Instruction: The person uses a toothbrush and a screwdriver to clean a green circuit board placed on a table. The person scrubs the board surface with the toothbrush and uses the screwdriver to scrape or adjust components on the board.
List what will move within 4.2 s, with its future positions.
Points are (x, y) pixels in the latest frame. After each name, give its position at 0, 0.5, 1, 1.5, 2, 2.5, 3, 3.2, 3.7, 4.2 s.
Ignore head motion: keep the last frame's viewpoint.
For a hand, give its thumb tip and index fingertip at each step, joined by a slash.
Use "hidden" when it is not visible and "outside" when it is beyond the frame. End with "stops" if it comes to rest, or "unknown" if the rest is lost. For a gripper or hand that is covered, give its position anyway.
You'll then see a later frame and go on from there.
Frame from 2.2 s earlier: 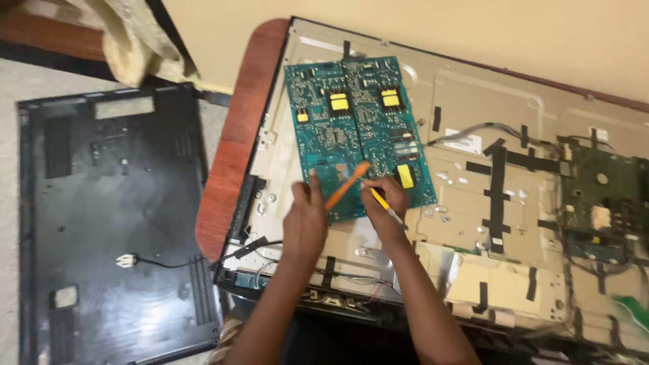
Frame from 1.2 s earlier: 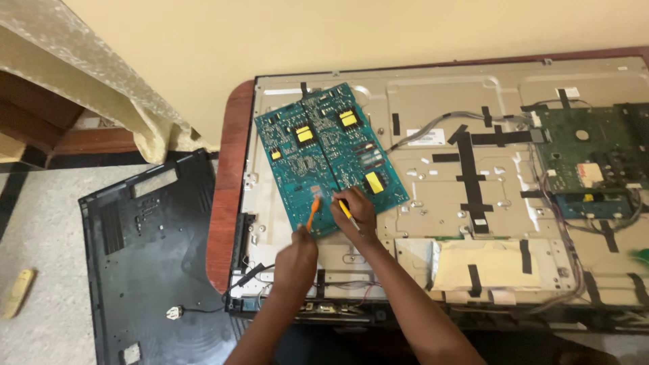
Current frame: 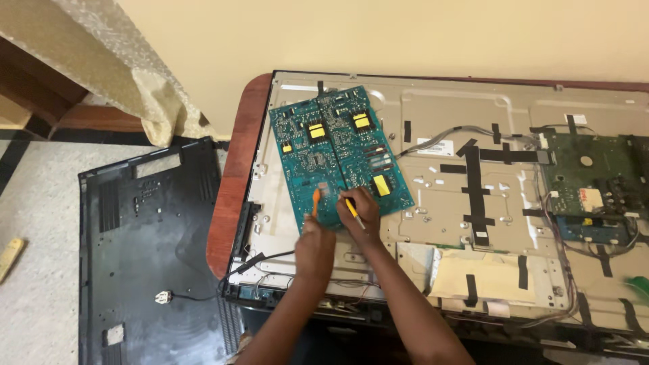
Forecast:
orange toothbrush: (315, 204) (294, 199) (295, 195) (297, 196) (300, 195) (300, 195) (303, 195) (301, 196) stops
left hand: (322, 243)/(316, 229) (296, 232)/(282, 211) (295, 227)/(282, 205) (297, 223)/(285, 206) stops

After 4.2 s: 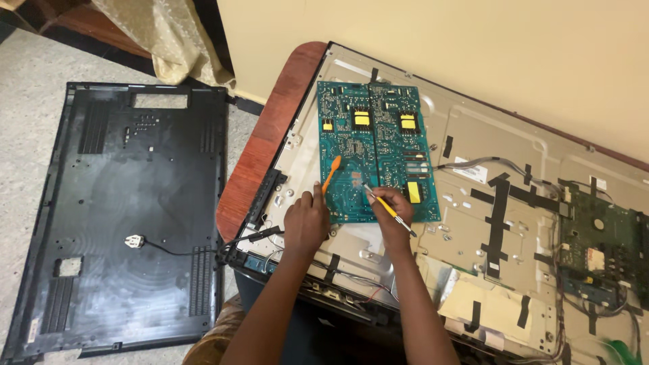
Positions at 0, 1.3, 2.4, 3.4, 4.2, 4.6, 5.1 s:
orange toothbrush: (330, 176) (334, 174) (335, 174) (335, 174) (343, 190) (345, 193) (345, 203)
left hand: (323, 202)/(317, 184) (325, 201)/(320, 182) (325, 206)/(320, 188) (324, 204)/(320, 187) (324, 221)/(325, 195) (334, 225)/(333, 200) (332, 226)/(331, 216)

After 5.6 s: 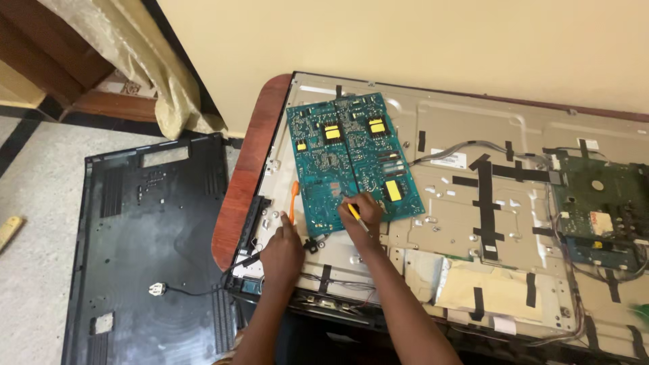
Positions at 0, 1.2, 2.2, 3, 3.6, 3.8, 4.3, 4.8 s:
orange toothbrush: (292, 204) (302, 180) (307, 176) (305, 165) (307, 172) (310, 175) (338, 205) (307, 193)
yellow-handled screwdriver: (354, 213) (351, 212) (356, 211) (352, 203) (354, 210) (355, 208) (372, 208) (366, 213)
left hand: (296, 232)/(283, 214) (311, 203)/(294, 189) (309, 202)/(296, 187) (309, 202)/(296, 183) (309, 202)/(297, 184) (309, 202)/(299, 183) (327, 234)/(325, 208) (313, 226)/(297, 200)
right hand: (346, 202)/(350, 200) (345, 200)/(349, 199) (345, 201)/(347, 199) (342, 201)/(346, 202) (343, 200)/(348, 202) (344, 195)/(349, 196) (357, 195)/(362, 191) (352, 197)/(355, 194)

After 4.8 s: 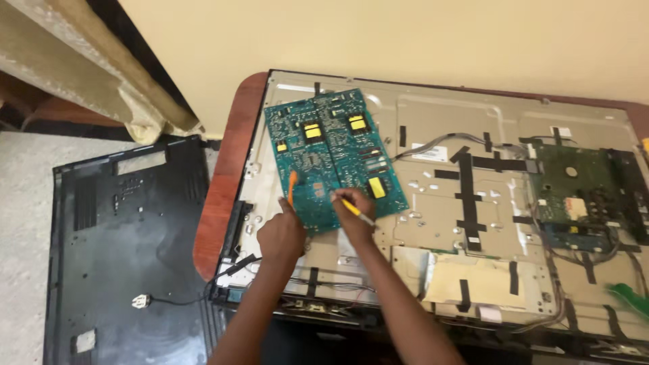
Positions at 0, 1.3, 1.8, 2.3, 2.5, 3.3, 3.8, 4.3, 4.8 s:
orange toothbrush: (291, 191) (291, 171) stops
yellow-handled screwdriver: (352, 209) (356, 193) (354, 193) (351, 192) (356, 193) (357, 193) (353, 194) stops
left hand: (299, 224)/(281, 198) (294, 197)/(279, 181) (295, 200)/(280, 185) (293, 199)/(278, 185) (293, 196)/(278, 182) (292, 197)/(278, 185) (291, 197)/(277, 184) (291, 199)/(277, 185) (292, 202)/(276, 187)

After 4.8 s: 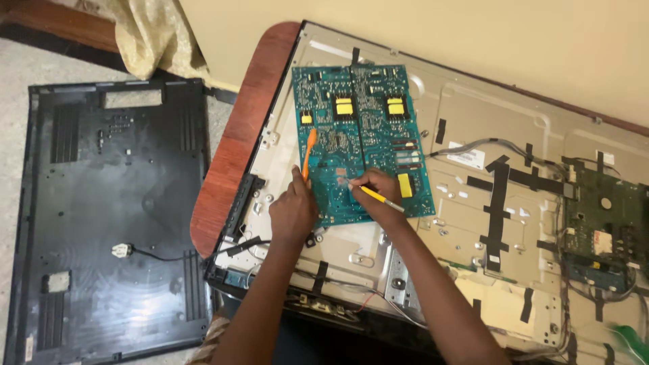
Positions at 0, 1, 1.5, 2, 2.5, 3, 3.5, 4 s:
orange toothbrush: (308, 155) (307, 151) (311, 153) (313, 164) (334, 200) (329, 186) (295, 159) (298, 162)
yellow-handled screwdriver: (373, 195) (369, 189) (365, 188) (381, 184) (399, 183) (376, 189) (366, 200) (369, 202)
left hand: (306, 188)/(290, 168) (306, 183)/(291, 161) (308, 184)/(296, 163) (304, 199)/(297, 171) (318, 225)/(311, 194) (319, 216)/(310, 189) (296, 192)/(279, 167) (297, 193)/(285, 171)
right hand: (350, 187)/(353, 187) (344, 184)/(349, 183) (342, 185)/(348, 184) (360, 174)/(362, 172) (384, 162)/(387, 160) (361, 180)/(361, 174) (355, 196)/(356, 187) (361, 195)/(362, 194)

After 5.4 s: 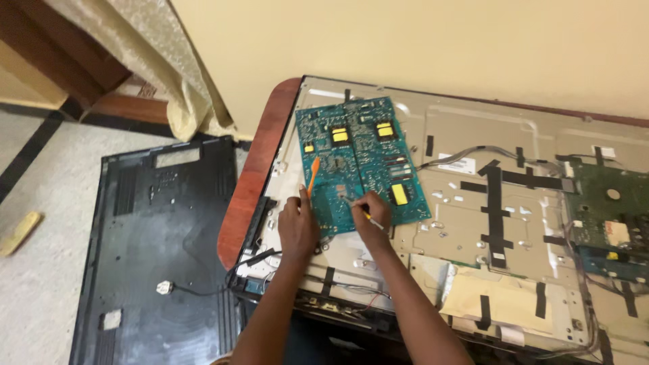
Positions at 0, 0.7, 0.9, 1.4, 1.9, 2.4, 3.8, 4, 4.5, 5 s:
yellow-handled screwdriver: (364, 213) (365, 216) (363, 214) (360, 218) (360, 214) (359, 217) hidden (362, 211) (375, 183) (372, 185)
right hand: (355, 202)/(358, 204) (356, 204)/(359, 205) (356, 204)/(359, 204) (354, 208)/(356, 206) (353, 210)/(357, 208) (353, 212)/(357, 209) (364, 211)/(359, 210) (367, 205)/(368, 212) (361, 190)/(364, 188) (352, 194)/(354, 191)

